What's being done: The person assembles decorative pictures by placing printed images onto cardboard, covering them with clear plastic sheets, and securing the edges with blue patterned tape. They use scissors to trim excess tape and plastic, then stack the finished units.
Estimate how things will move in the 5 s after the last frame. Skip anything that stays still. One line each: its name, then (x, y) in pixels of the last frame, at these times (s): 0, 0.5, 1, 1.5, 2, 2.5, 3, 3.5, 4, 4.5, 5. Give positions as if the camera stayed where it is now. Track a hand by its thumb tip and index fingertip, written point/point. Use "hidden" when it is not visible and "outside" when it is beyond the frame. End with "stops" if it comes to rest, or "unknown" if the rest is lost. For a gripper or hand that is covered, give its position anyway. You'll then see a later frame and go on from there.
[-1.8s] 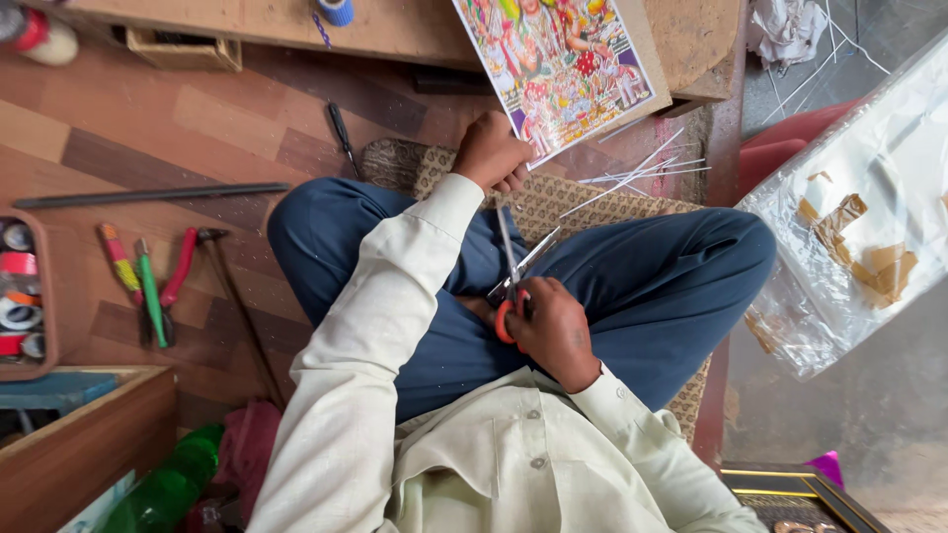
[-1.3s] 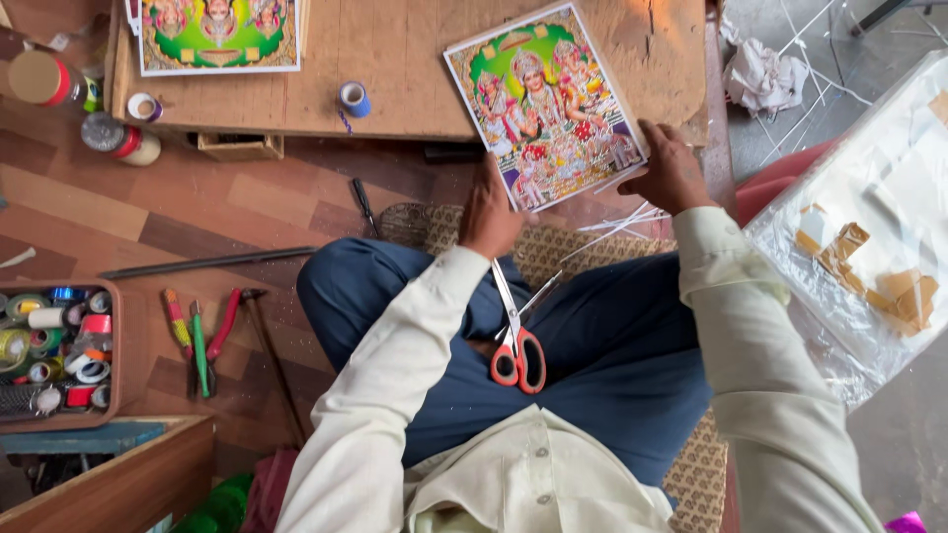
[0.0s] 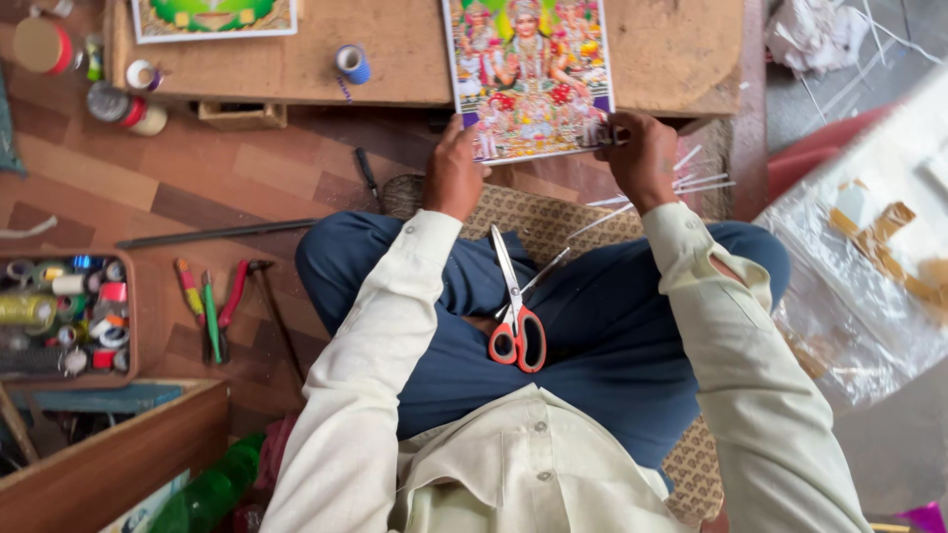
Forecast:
taped plastic bag of clear sheets: (877, 237) (877, 237) (877, 237) (942, 232) (947, 222) outside (943, 220) (934, 226) outside outside outside
left hand: (482, 169)/(477, 123) (513, 183)/(505, 181) (795, 350)/(846, 335) (826, 315)/(837, 310) (877, 326)/(887, 317) (873, 318)/(897, 311) (869, 315)/(892, 308) (863, 314)/(885, 309) (875, 323)/(903, 315) (873, 329)/(910, 318) (870, 330)/(899, 317)
right hand: (595, 150)/(604, 118) (720, 230)/(747, 218) (825, 385)/(804, 386) (821, 367)/(821, 357) (862, 259)/(883, 258) outside (856, 266)/(874, 264) (834, 281)/(848, 278) (914, 220)/(930, 219) outside (784, 297)/(796, 295)

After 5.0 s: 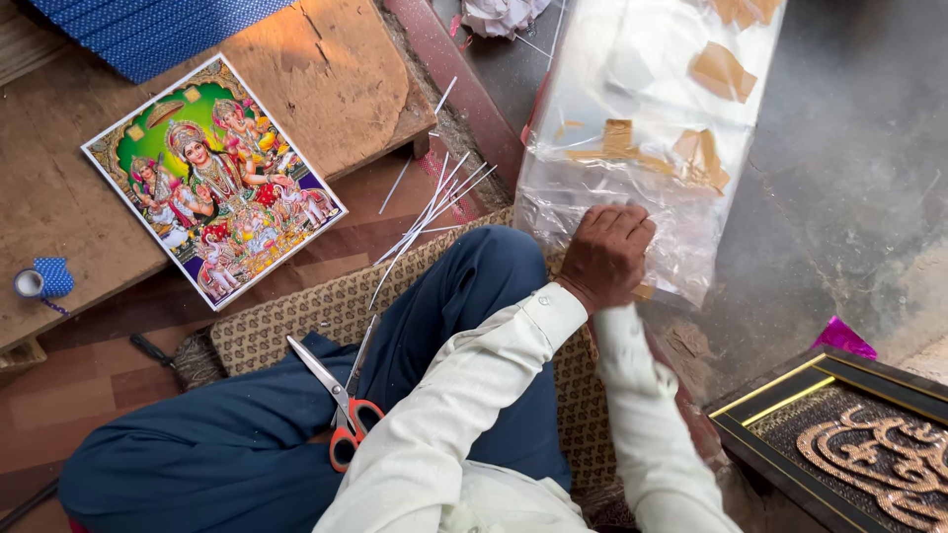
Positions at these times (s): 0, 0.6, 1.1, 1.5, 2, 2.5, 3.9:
clear plastic sheet: hidden hidden outside outside outside outside (554, 278)
taped plastic bag of clear sheets: (652, 118) (622, 160) stops
left hand: (641, 245)/(652, 223) (493, 319)/(483, 293) (445, 354)/(421, 323) (441, 358)/(421, 363) (430, 357)/(422, 354) (432, 353)/(426, 353) (459, 293)/(457, 286)
right hand: (594, 236)/(602, 229) (833, 234)/(811, 229) outside outside outside outside (672, 209)/(675, 199)

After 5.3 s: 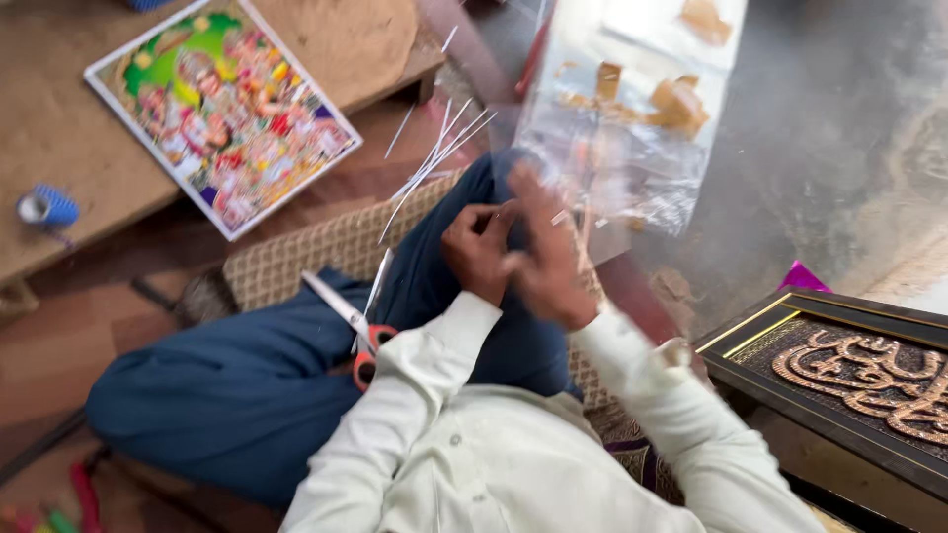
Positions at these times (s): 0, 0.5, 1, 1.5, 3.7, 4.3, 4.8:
colorful deity picture on cardboard: (222, 111) (222, 111) (222, 111) (222, 111) (237, 113) (246, 114) (250, 126)
clear plastic sheet: (541, 178) (467, 195) (470, 191) (511, 251) (250, 119) (256, 118) (258, 130)
left hand: (503, 211)/(496, 218) (411, 233)/(409, 242) (404, 247)/(402, 253) (478, 257)/(475, 264) (228, 129)/(168, 77) (268, 228)/(225, 190) (267, 225)/(225, 192)
right hand: (508, 252)/(530, 174) (459, 244)/(510, 167) (573, 172)/(609, 153) (468, 267)/(490, 181) (337, 112)/(341, 113) (360, 112)/(363, 95) (367, 154)/(353, 111)

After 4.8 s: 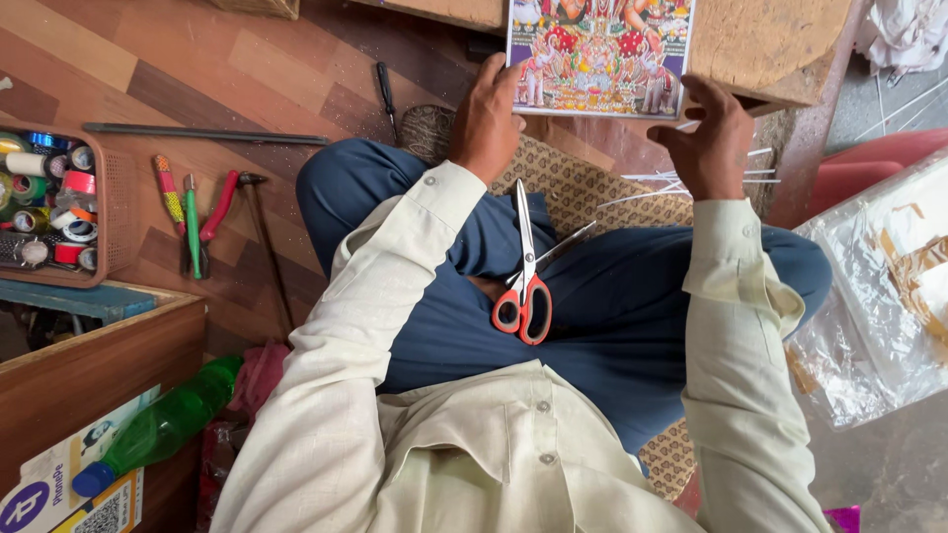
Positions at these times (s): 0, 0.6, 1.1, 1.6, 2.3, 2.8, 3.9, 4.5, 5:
colorful deity picture on cardboard: (601, 30) (602, 24) (601, 20) (585, 12) (587, 14) (587, 8) (584, 36) stops
clear plastic sheet: (601, 37) (602, 30) (602, 26) (586, 19) (587, 21) (587, 15) (584, 41) stops
roll of blue dotted tape: outside outside outside outside outside outside hidden (558, 159) (557, 153)
left hand: (519, 119)/(520, 65) (522, 117)/(522, 73) (521, 116)/(520, 79) (506, 107)/(503, 71) stops
right hand: (651, 130)/(682, 84) (656, 122)/(675, 88) (654, 123)/(674, 89) (641, 111)/(660, 77) (643, 108)/(659, 76) (646, 103)/(663, 73) (704, 96)/(726, 73) (575, 171)/(574, 149) (571, 155)/(576, 157)

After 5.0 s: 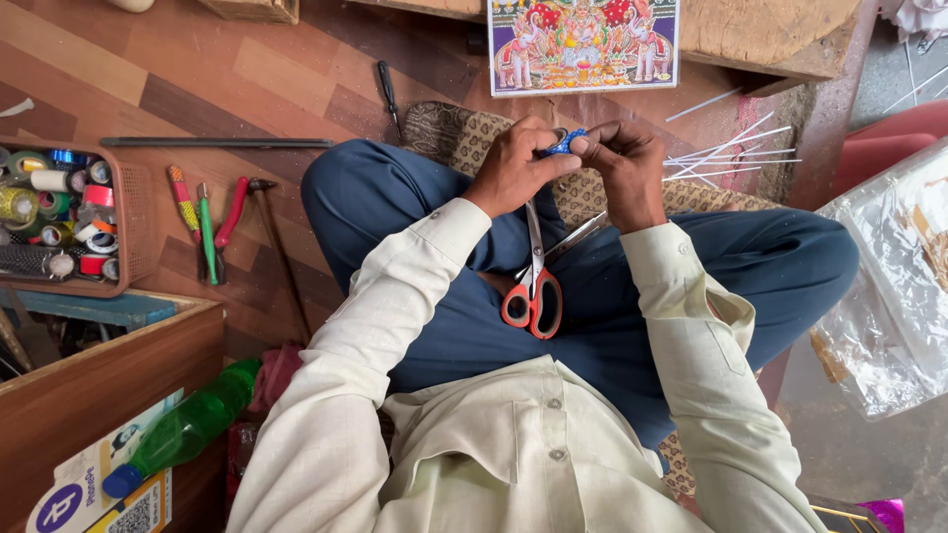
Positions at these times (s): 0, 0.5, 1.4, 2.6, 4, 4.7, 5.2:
roll of blue dotted tape: (563, 142) (455, 117) (460, 103) (470, 103) (483, 114) (491, 110) (500, 101)
left hand: (575, 165)/(556, 151) (494, 125)/(456, 128) (492, 105)/(481, 100) (496, 104)/(484, 97) (504, 97)/(499, 99) (510, 95)/(506, 96) (516, 96)/(502, 96)
right hand: (578, 143)/(583, 144) (662, 105)/(660, 115) (675, 93)/(671, 108) (674, 89)/(676, 107) (682, 84)/(686, 81) (525, 146)/(529, 84) (599, 93)/(619, 80)

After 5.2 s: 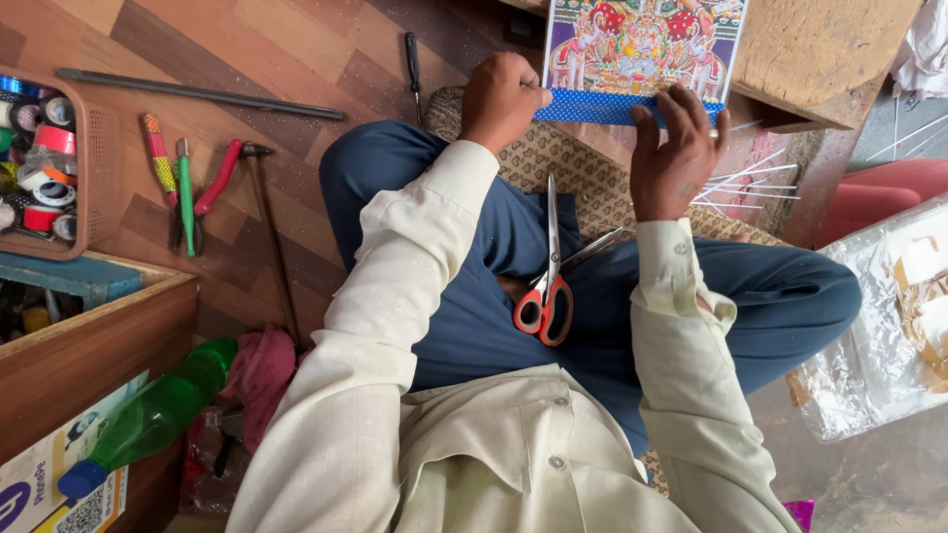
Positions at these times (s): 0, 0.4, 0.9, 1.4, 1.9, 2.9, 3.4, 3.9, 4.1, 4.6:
orange-handled scissors: (552, 262) (552, 262) (552, 262) (552, 262) (552, 262) (561, 225) (558, 207) (552, 214) (562, 231) (551, 267)
roll of blue dotted tape: (532, 98) (534, 97) (533, 104) (533, 100) (528, 109) (546, 122) (547, 123) (543, 130) (542, 126) (537, 111)
left hand: (548, 95)/(532, 92) (551, 99)/(532, 92) (550, 101)/(536, 93) (546, 100)/(532, 88) (546, 94)/(540, 95) (544, 97)/(573, 63) (543, 99)/(574, 63) (546, 105)/(575, 61) (547, 106)/(575, 63) (540, 75)/(548, 19)
right hand: (635, 107)/(655, 96) (632, 104)/(660, 101) (570, 101)/(612, 87) (579, 100)/(613, 87) (581, 167)/(604, 152) (565, 248)/(540, 235) (549, 229)/(540, 208) (544, 241)/(537, 219) (545, 267)/(544, 237) (549, 328)/(560, 293)

